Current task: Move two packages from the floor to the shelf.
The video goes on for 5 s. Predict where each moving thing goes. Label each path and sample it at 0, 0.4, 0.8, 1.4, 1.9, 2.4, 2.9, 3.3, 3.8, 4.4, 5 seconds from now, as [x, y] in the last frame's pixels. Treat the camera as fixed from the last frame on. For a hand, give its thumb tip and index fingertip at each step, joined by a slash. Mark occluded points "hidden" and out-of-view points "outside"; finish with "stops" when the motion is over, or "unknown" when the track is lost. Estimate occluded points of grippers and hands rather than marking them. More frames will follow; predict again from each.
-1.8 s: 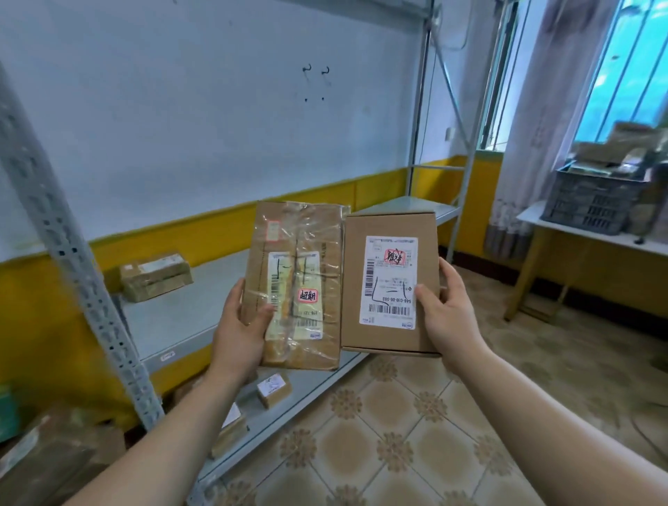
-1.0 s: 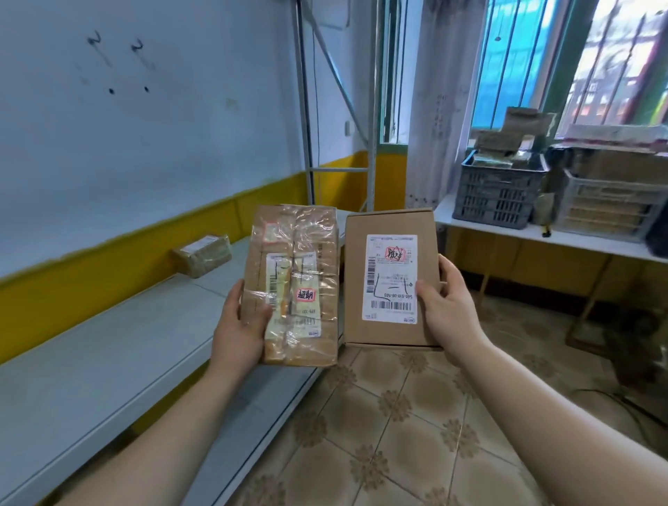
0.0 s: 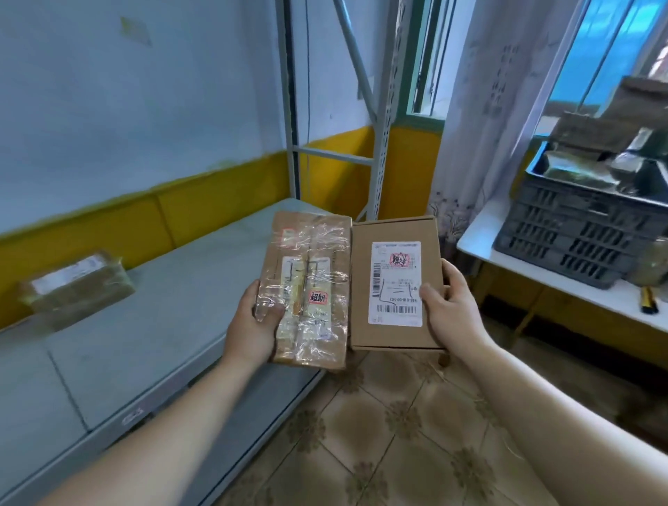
large tape-wrapped cardboard box: [307, 290] [312, 320] [298, 404] [230, 442] [216, 433] [216, 431] [206, 442] stops
flat cardboard box with red-stamped label: [397, 284] [369, 287] [339, 343] [265, 386] [258, 394] [260, 395] [264, 387] [262, 385] [243, 371] [233, 357] [234, 358]
left hand: [280, 301]/[271, 280] [301, 336]/[274, 324] [293, 415]/[265, 415] [217, 450]/[204, 444] [202, 439]/[191, 432] [238, 424]/[214, 412] [220, 421]/[200, 415] stops
right hand: [422, 280]/[440, 256] [387, 276]/[387, 258] [351, 327]/[346, 313] [274, 372]/[275, 359] [266, 385]/[268, 374] [257, 411]/[250, 395] [254, 398]/[251, 384] [258, 397]/[251, 382] [232, 385]/[233, 370] [222, 373]/[224, 358] [223, 372]/[226, 357]

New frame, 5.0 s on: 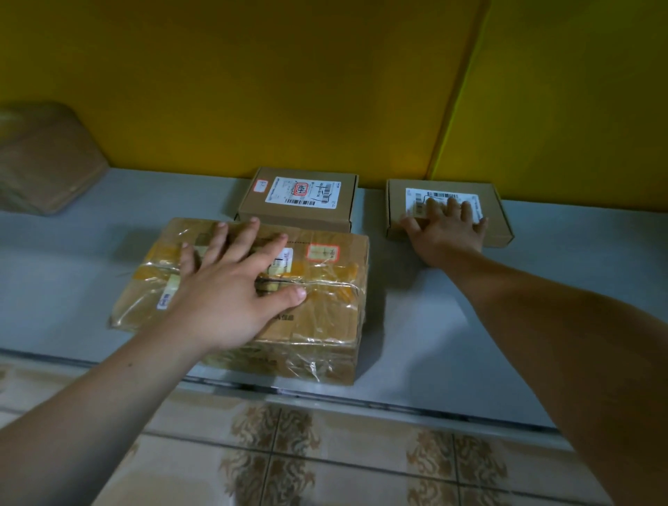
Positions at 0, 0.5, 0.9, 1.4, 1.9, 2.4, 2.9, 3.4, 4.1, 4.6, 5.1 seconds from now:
left hand: [306, 285]/[287, 227] [322, 287]/[303, 229] [248, 265]/[234, 201] unknown
right hand: [407, 215]/[432, 198] [419, 236]/[436, 219] [447, 226]/[485, 194] unknown

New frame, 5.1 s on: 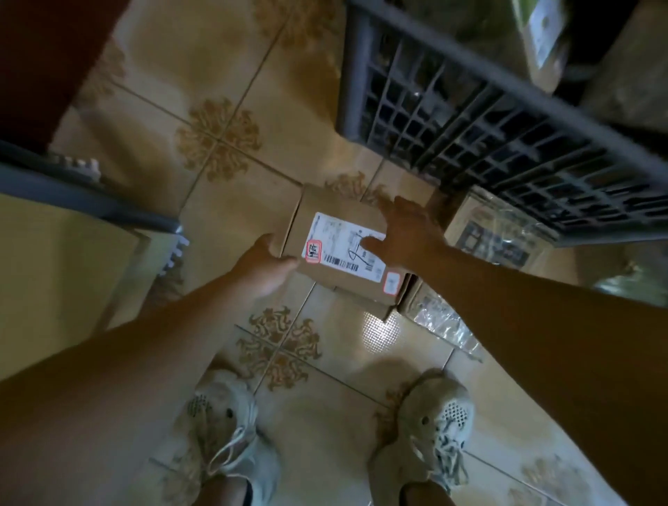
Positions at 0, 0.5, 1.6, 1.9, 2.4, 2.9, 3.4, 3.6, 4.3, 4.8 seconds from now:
flat cardboard box marked 9-1 with two red stickers: [345, 246] [397, 225] [509, 196] hidden hidden hidden hidden hidden hidden hidden
worn cardboard box marked 1-7 with blue-white label: [350, 295] [346, 262] [295, 149] hidden hidden hidden hidden hidden hidden hidden
left hand: [296, 257]/[270, 235] [308, 257]/[278, 234] [254, 180]/[224, 184] unknown
right hand: [359, 239]/[383, 198] [413, 227]/[445, 229] [558, 212]/[538, 246] unknown

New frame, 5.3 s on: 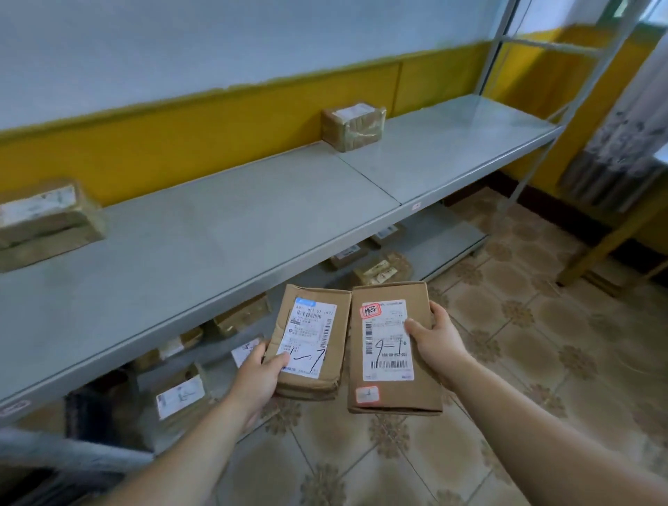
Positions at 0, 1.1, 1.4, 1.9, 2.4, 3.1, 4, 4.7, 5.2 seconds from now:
flat cardboard box marked 9-1 with two red stickers: [392, 346] [297, 331] [298, 331] [302, 324] [300, 298] [295, 278] stops
worn cardboard box marked 1-7 with blue-white label: [310, 340] [252, 349] [251, 346] [251, 349] [253, 349] [259, 345] [257, 347] [252, 345] [330, 317]
left hand: [285, 355]/[288, 345] [246, 357]/[240, 355] [264, 338]/[247, 326] [265, 337]/[249, 327] [267, 337]/[249, 327] [269, 337]/[251, 325] [270, 338]/[252, 326] [253, 351]/[244, 344] [327, 322]/[318, 309]
right hand: [409, 319]/[425, 301] [305, 321]/[310, 311] [306, 322]/[312, 311] [295, 337]/[293, 319] [293, 308]/[295, 295] [285, 291]/[289, 279] [285, 291]/[290, 278] [269, 328]/[265, 326] [348, 320]/[346, 318]

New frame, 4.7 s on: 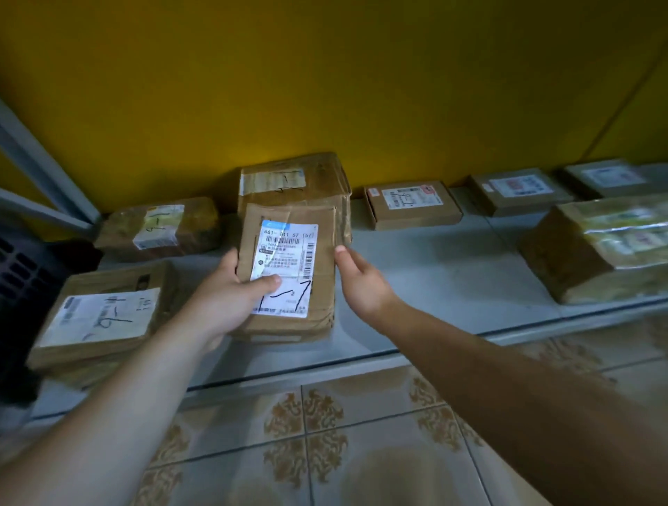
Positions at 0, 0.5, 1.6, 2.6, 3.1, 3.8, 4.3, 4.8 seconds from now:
worn cardboard box marked 1-7 with blue-white label: [287, 269] [526, 270] outside outside outside outside outside outside
left hand: [281, 280]/[268, 257] [514, 270]/[487, 231] outside outside outside outside outside unknown
right hand: [337, 244]/[330, 244] [621, 283]/[582, 282] outside outside outside outside outside unknown

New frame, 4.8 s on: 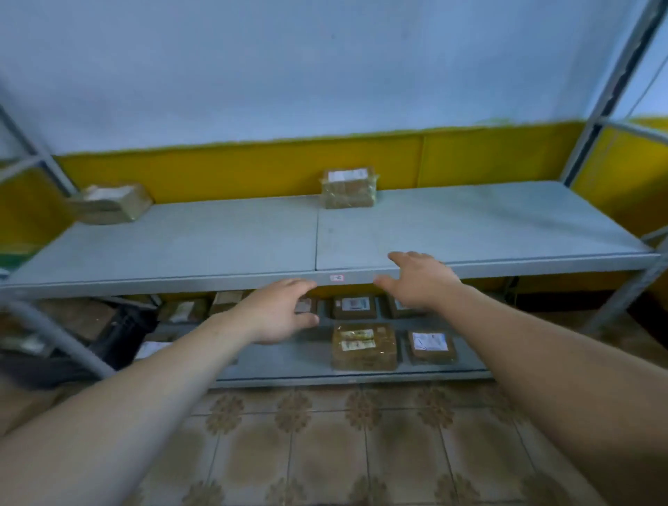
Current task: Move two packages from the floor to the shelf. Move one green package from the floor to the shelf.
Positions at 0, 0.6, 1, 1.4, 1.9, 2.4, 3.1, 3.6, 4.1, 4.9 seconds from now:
green box with airplane print: [15, 261] [15, 261] [15, 261] [15, 261] [15, 261] [15, 261] [12, 258] [31, 263] [15, 282] [11, 284]
left hand: [321, 315]/[318, 276] outside outside outside outside outside outside outside outside outside
right hand: [373, 274]/[389, 250] outside outside outside outside outside outside/[1, 238] outside/[11, 250] outside/[6, 266] outside/[13, 269]

